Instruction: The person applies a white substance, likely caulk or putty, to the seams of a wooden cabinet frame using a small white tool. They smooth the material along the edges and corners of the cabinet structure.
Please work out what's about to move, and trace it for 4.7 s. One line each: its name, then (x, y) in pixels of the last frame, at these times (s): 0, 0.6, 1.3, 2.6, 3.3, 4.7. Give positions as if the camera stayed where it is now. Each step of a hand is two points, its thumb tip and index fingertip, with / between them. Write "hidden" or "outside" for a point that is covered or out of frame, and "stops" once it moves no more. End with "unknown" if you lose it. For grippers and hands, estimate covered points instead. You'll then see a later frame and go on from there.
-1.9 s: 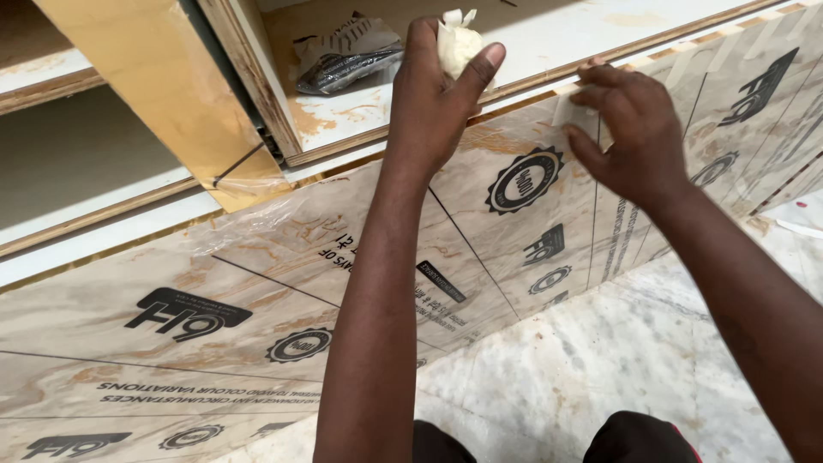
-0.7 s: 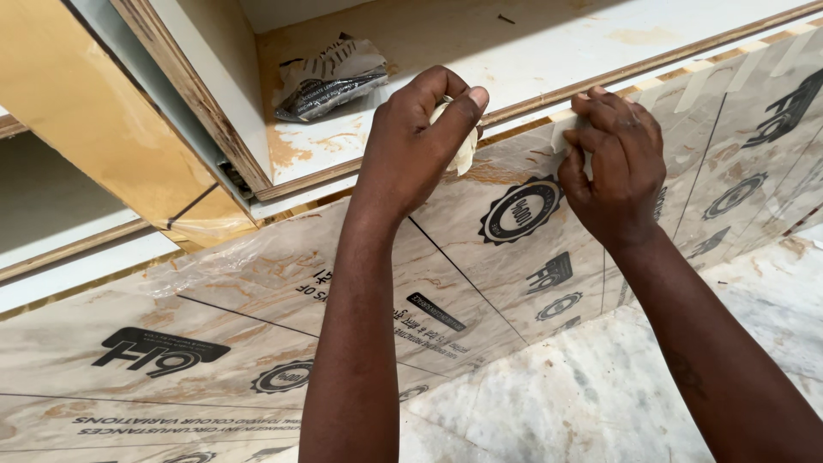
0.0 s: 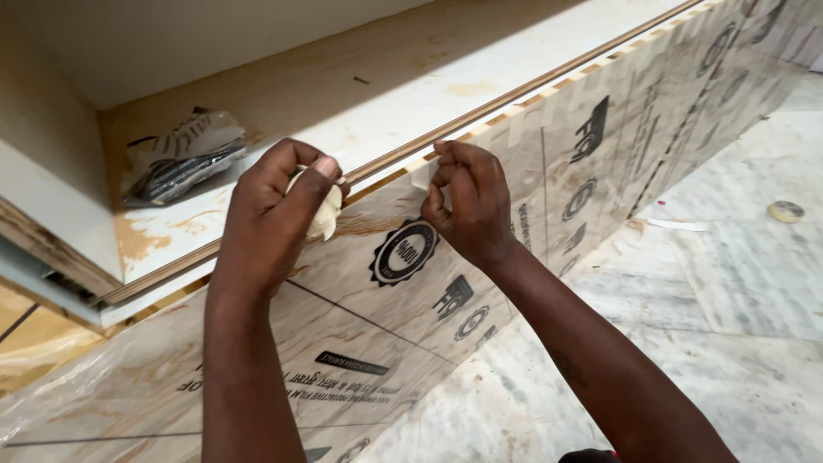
crumpled ball of masking tape: (319, 206) (323, 209) (320, 207) (316, 175) (315, 185) (319, 183)
strip of masking tape: (420, 174) (420, 174) (408, 155) (345, 167) hidden hidden
left hand: (331, 164)/(334, 182) (333, 166)/(339, 186) (341, 181)/(335, 182) (346, 178)/(320, 145) (346, 181)/(332, 151) (351, 181)/(340, 160)
right hand: (438, 179)/(440, 174) (428, 183)/(440, 178) (412, 134)/(410, 124) (456, 170)/(454, 154) (466, 166)/(456, 157) (471, 172)/(475, 172)

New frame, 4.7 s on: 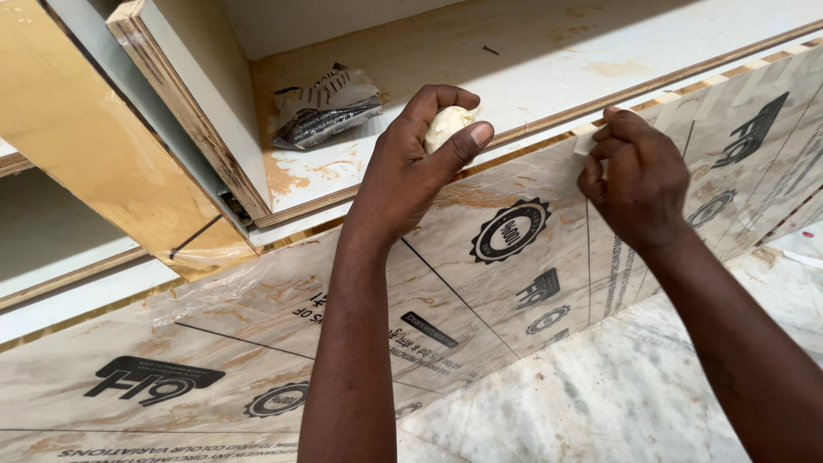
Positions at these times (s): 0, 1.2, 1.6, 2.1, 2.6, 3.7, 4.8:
crumpled ball of masking tape: (451, 130) (456, 131) (464, 127) (447, 128) (437, 160) (555, 89) (573, 101)
strip of masking tape: (585, 139) (543, 96) (491, 96) (450, 90) hidden hidden hidden
strip of masking tape: hidden hidden hidden (622, 130) (622, 130) (627, 119) (596, 76)
left hand: (491, 131)/(472, 110) (492, 132)/(477, 95) (491, 143)/(458, 52) (462, 99)/(453, 110) (455, 114)/(459, 123) (584, 106)/(538, 38) (592, 145)/(571, 65)
right hand: (599, 146)/(603, 147) (556, 72)/(570, 74) (487, 103)/(492, 95) (627, 118)/(630, 98) (601, 150)/(617, 155) (649, 112)/(660, 108) (599, 92)/(594, 69)

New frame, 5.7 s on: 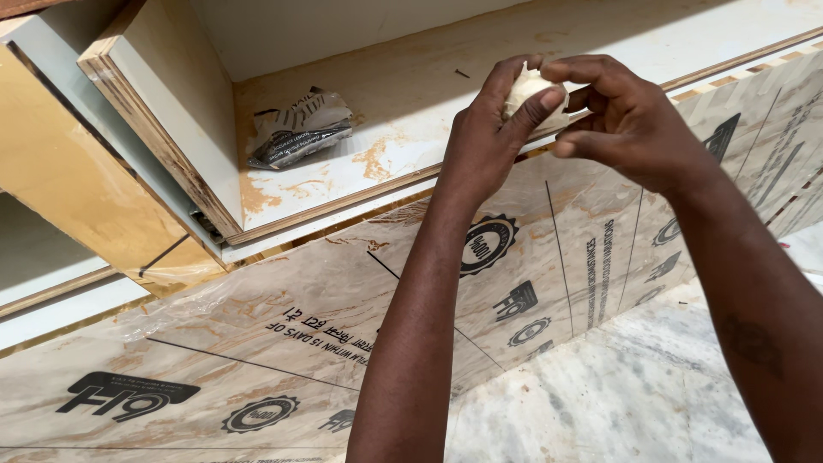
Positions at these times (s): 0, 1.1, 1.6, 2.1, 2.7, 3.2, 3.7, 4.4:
crumpled ball of masking tape: (535, 102) hidden hidden hidden (460, 166) (444, 180) (448, 176) (474, 168)
left hand: (559, 96)/(534, 62) (580, 120)/(547, 122) (562, 122)/(524, 92) (542, 120)/(516, 126) (491, 129)/(471, 159) (467, 141)/(449, 165) (476, 142)/(454, 165) (500, 136)/(483, 140)
right hand: (556, 144)/(544, 74) (552, 126)/(566, 138) (536, 121)/(534, 108) (493, 127)/(501, 100) (490, 169)/(499, 132) (476, 196)/(483, 159) (522, 221)/(521, 185) (545, 202)/(572, 153)

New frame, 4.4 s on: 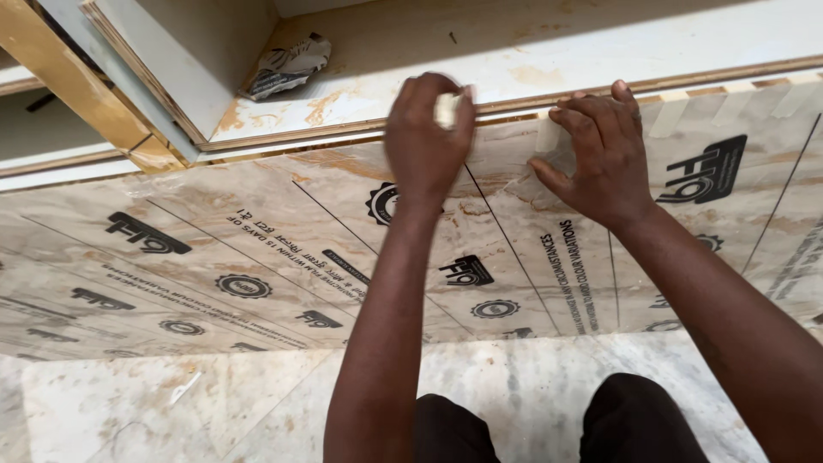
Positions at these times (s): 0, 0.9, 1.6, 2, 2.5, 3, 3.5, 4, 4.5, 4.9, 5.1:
crumpled ball of masking tape: (447, 111) (487, 86) (489, 94) (486, 89) (486, 85) (485, 89) (486, 84) (484, 90) (486, 84) (494, 81) (498, 82)
strip of masking tape: (547, 131) (547, 131) (547, 131) (547, 131) (547, 131) (547, 131) (547, 131) (523, 131) (537, 120) (550, 97) (550, 81)
left hand: (471, 87)/(459, 89) (503, 74)/(485, 60) (508, 78)/(491, 70) (508, 77)/(491, 68) (508, 74)/(489, 66) (506, 75)/(487, 68) (507, 73)/(489, 68) (506, 75)/(489, 71) (508, 66)/(493, 66) (522, 65)/(504, 62) (522, 76)/(510, 59)
right hand: (537, 157)/(558, 112) (543, 142)/(564, 137) (538, 146)/(551, 138) (535, 141)/(551, 128) (530, 144)/(551, 127) (520, 156)/(552, 139) (540, 148)/(537, 143) (540, 138)/(546, 128) (533, 143)/(538, 111) (546, 81)/(562, 75) (549, 64)/(565, 62)

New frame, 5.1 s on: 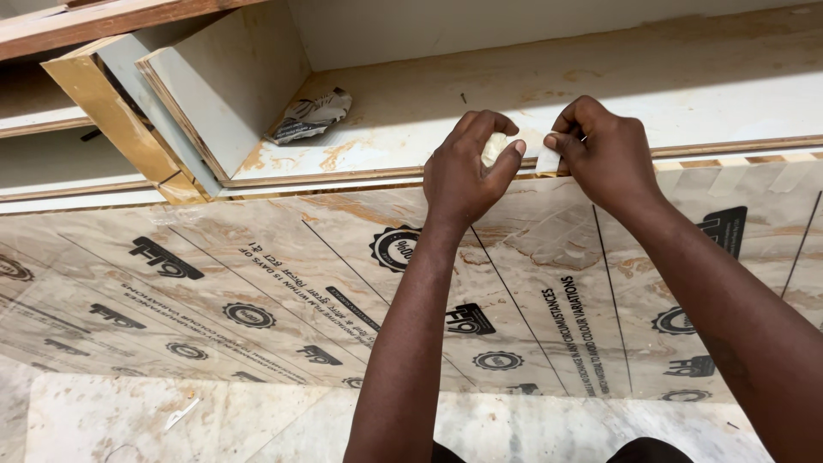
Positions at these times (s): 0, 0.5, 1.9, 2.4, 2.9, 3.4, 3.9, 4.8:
crumpled ball of masking tape: (498, 150) (535, 151) (507, 142) (514, 150) stops
left hand: (518, 147)/(509, 132) (534, 173)/(539, 97) (520, 131)/(515, 120) (522, 136)/(529, 124) (518, 133)/(519, 114) (530, 141)/(528, 123) (524, 139)/(525, 128) (520, 131)/(525, 124)
right hand: (547, 137)/(562, 136) (559, 134)/(566, 129) (583, 203)/(589, 189) (577, 206)/(589, 205) (591, 213)/(583, 200) (579, 208)/(582, 197) (577, 224)/(581, 205) (579, 185)/(590, 181)

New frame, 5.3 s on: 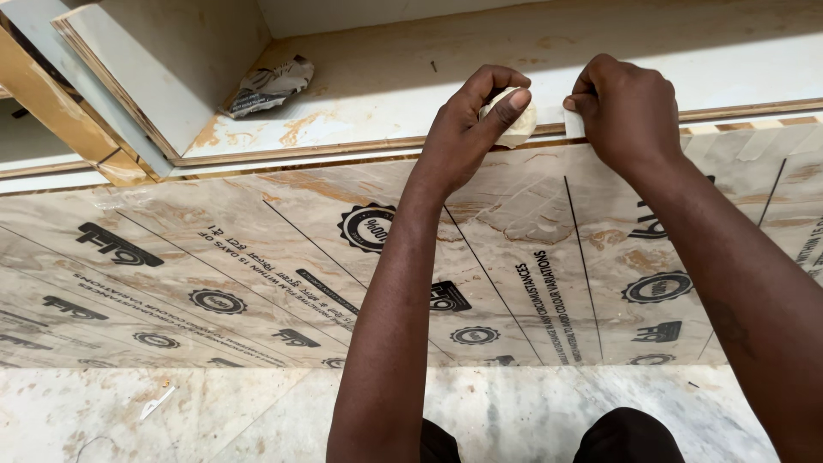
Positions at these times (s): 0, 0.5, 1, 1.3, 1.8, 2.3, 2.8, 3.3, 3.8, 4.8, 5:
crumpled ball of masking tape: (511, 117) (514, 125) (503, 105) (503, 103) (524, 92) (511, 99) (491, 102) stops
strip of masking tape: (567, 120) (545, 79) (516, 65) (513, 59) (526, 68) hidden hidden hidden hidden hidden hidden
left hand: (523, 96)/(525, 89) (533, 105)/(510, 54) (494, 69)/(500, 86) (491, 62)/(485, 95) (510, 77)/(507, 83) (530, 121)/(518, 68) (514, 98)/(495, 68) (514, 100)/(500, 74) (508, 100)/(499, 78) (507, 103)/(496, 74) (514, 105)/(494, 73)
right hand: (572, 91)/(589, 92) (559, 56)/(574, 55) (522, 61)/(536, 45) (498, 125)/(520, 55) (525, 82)/(566, 9) (526, 88)/(537, 61) (630, 170)/(640, 162) (632, 169)/(637, 164) (635, 175)/(631, 164) (624, 187)/(642, 133) (614, 169)/(631, 139)

